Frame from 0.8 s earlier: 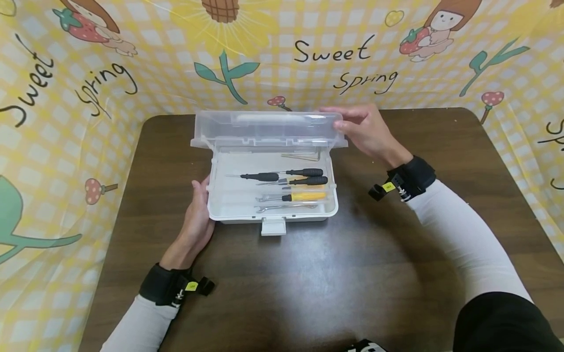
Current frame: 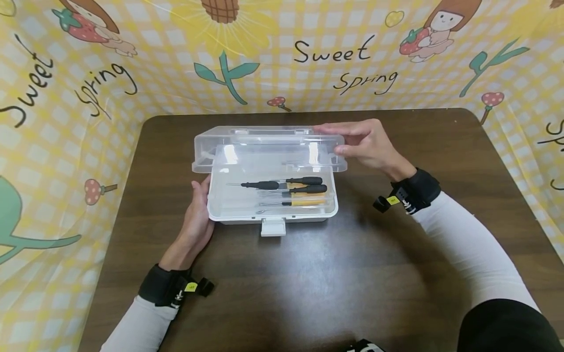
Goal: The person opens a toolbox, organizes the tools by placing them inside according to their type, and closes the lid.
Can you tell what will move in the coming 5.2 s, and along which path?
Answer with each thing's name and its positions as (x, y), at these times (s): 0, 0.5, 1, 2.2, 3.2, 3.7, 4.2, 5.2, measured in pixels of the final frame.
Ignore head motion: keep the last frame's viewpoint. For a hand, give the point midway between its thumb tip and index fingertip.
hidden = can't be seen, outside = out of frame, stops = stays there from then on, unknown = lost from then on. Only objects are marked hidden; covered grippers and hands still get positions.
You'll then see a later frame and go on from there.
right hand: (318, 143) (319, 156) (318, 168) (318, 198) (316, 201) (310, 240) (284, 235) (274, 231)

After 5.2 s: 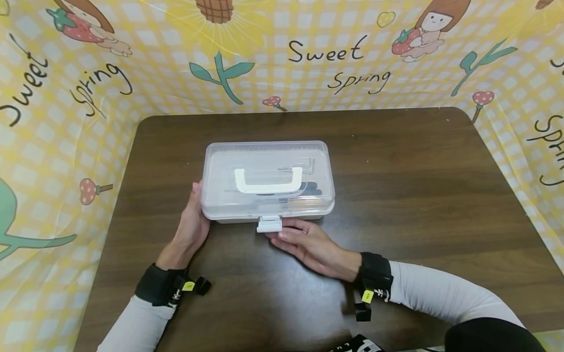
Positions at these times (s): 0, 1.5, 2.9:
right hand: (270, 229) (264, 217) (264, 211)

